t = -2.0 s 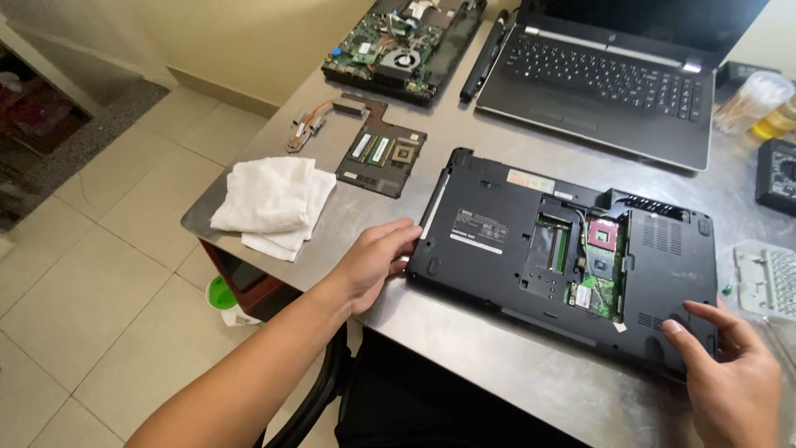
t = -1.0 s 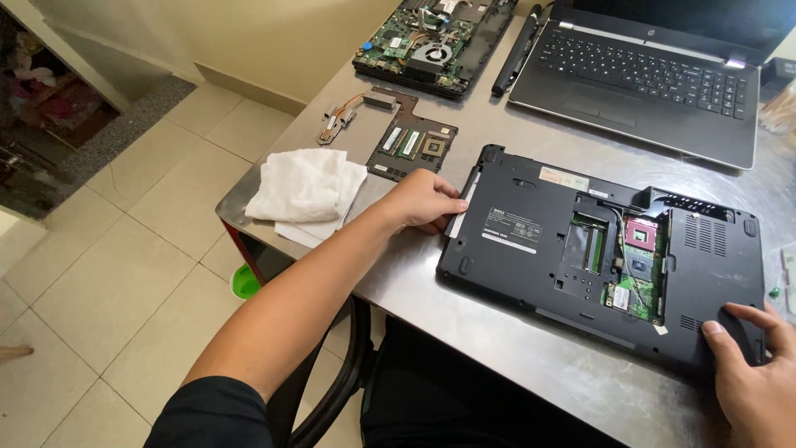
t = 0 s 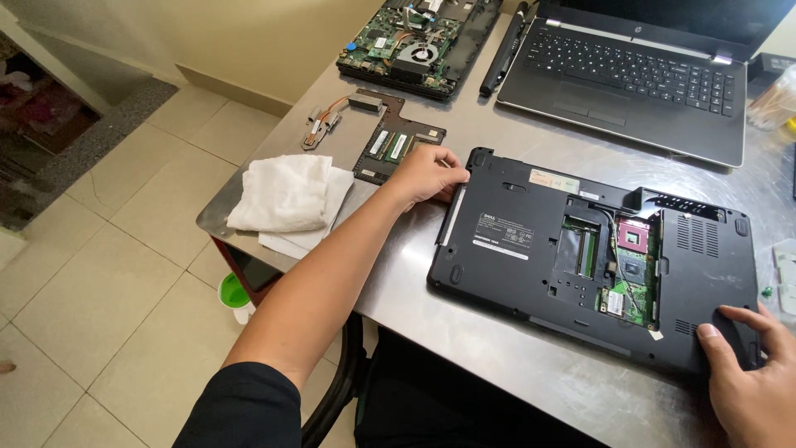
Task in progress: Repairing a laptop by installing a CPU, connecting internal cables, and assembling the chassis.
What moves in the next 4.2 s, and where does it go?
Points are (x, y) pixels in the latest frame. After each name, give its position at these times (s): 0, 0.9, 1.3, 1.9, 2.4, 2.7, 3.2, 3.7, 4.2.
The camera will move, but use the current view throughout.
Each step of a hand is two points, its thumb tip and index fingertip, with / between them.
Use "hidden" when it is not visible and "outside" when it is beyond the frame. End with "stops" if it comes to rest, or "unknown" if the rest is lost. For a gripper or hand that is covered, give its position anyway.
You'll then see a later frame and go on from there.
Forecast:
black Dell laptop: (595, 259) (589, 260) (614, 255) (664, 227) (745, 208) (743, 133) (784, 100) (701, 253) (477, 245)
left hand: (466, 178)/(462, 176) (484, 189)/(453, 172) (483, 192)/(453, 173) (544, 328)/(551, 220) (550, 260)/(596, 229) (608, 279)/(598, 239) (590, 245)/(593, 208) (599, 263)/(611, 273) (296, 158)/(295, 154)
right hand: (708, 328)/(724, 312) (718, 310)/(737, 281) outside outside outside (648, 259)/(650, 241) outside outside (637, 310)/(612, 250)

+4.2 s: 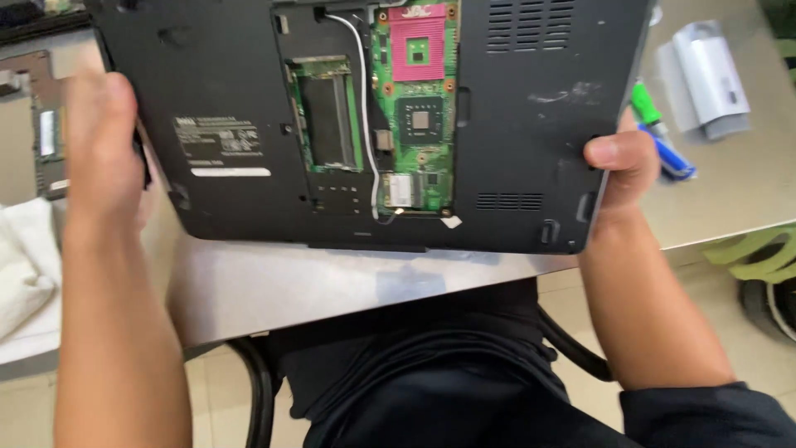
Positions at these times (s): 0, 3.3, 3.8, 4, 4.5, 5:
black Dell laptop: (373, 118) (550, 151) (584, 165) (608, 149) (619, 150) (567, 138)
left hand: (112, 84)/(117, 76) (312, 151)/(364, 56) (311, 154)/(366, 60) (315, 134)/(346, 56) (279, 91)/(323, 60) (279, 74)/(305, 92)

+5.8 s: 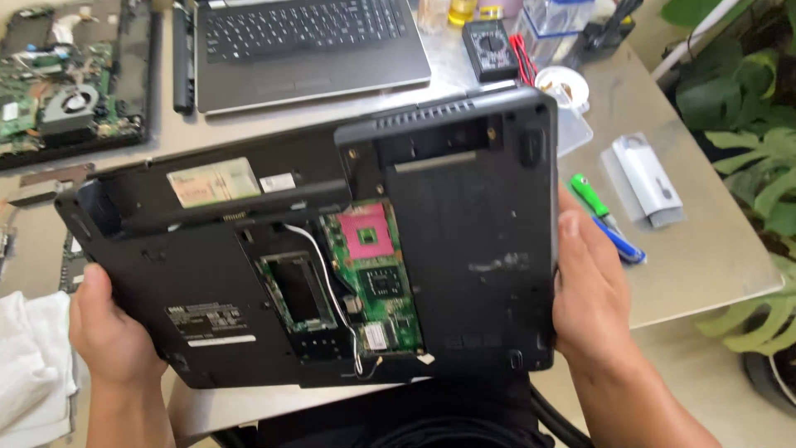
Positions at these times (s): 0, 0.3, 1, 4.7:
black Dell laptop: (330, 249) (337, 253) (345, 253) (399, 201)
left hand: (93, 272)/(127, 286) (119, 264)/(152, 252) (133, 268)/(162, 260) (168, 187)/(110, 140)
right hand: (575, 213)/(541, 174) (546, 203)/(514, 172) (538, 193)/(505, 170) (605, 183)/(594, 181)

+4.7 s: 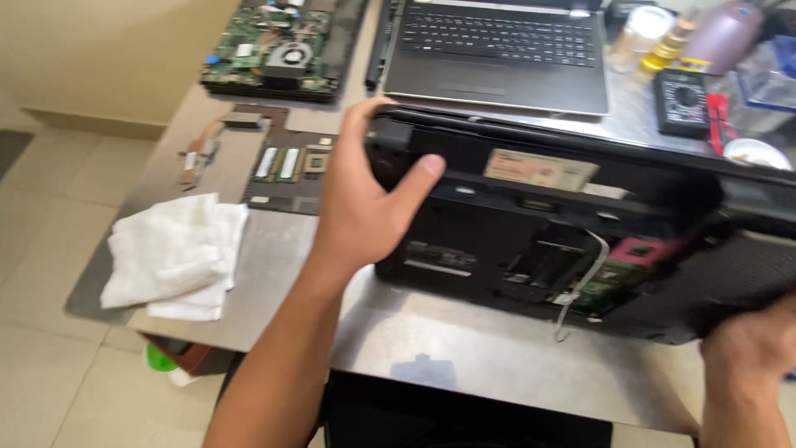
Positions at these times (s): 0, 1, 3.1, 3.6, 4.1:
black Dell laptop: (578, 230) (556, 262) (520, 263) (471, 240) (447, 228)
blue-handled screwdriver: hidden hidden (747, 306) (606, 243) (480, 188)
left hand: (432, 157)/(395, 104) (415, 181)/(396, 154) (420, 197)/(415, 190) (389, 199)/(394, 186) (383, 194)/(394, 186)
right hand: outside/(786, 279) (760, 250)/(726, 246) (735, 298)/(753, 283) unknown

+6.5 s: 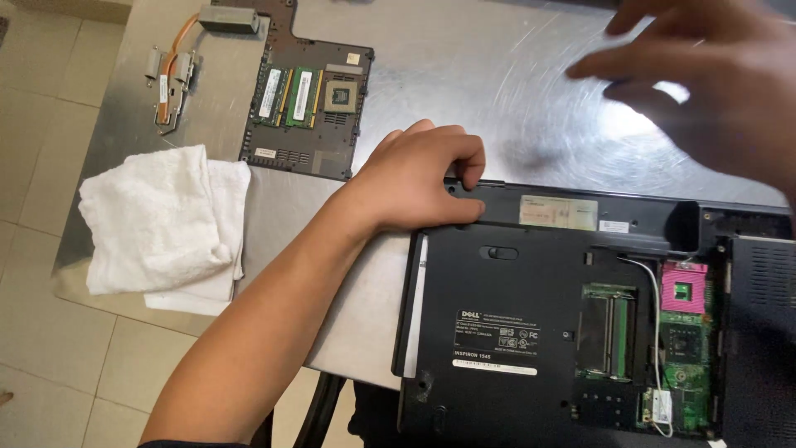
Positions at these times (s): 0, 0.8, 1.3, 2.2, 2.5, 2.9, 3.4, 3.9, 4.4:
black Dell laptop: (622, 324) (695, 397) outside outside outside hidden hidden outside (775, 369)
left hand: (470, 207)/(466, 189) (532, 241)/(530, 209) (657, 425)/(586, 312) (747, 431)/(652, 280) (766, 436)/(673, 289) outside outside outside/(558, 375) (448, 438)/(427, 346)
right hand: (603, 99)/(570, 87) outside outside outside outside unknown

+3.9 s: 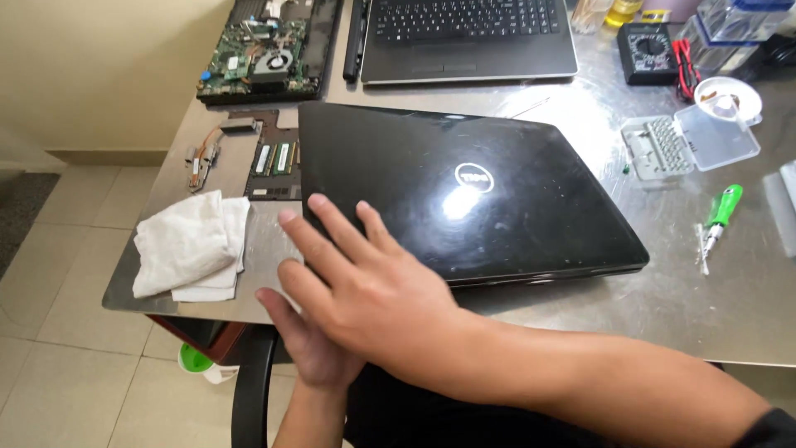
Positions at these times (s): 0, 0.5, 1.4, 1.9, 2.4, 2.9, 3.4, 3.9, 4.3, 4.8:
black Dell laptop: (463, 193) (460, 190) (460, 214) (450, 218) (453, 228) (447, 227) (474, 211) (482, 207) (510, 192) (544, 172)
left hand: (339, 230)/(361, 199) (330, 259)/(324, 229) (353, 293)/(333, 263) (375, 313)/(317, 263) (375, 315)/(317, 275) (308, 282)/(273, 227) (552, 164)/(564, 125) (597, 151)/(579, 144) (615, 125)/(591, 127) (627, 107)/(609, 110)
right hand: (283, 294)/(301, 275) (343, 267)/(323, 248) (581, 253)/(587, 229) (581, 258)/(593, 228) (607, 233)/(592, 214) (608, 215)/(591, 195) (603, 179)/(585, 172) (600, 175)/(578, 174) (605, 180)/(595, 176) (612, 184)/(597, 174)

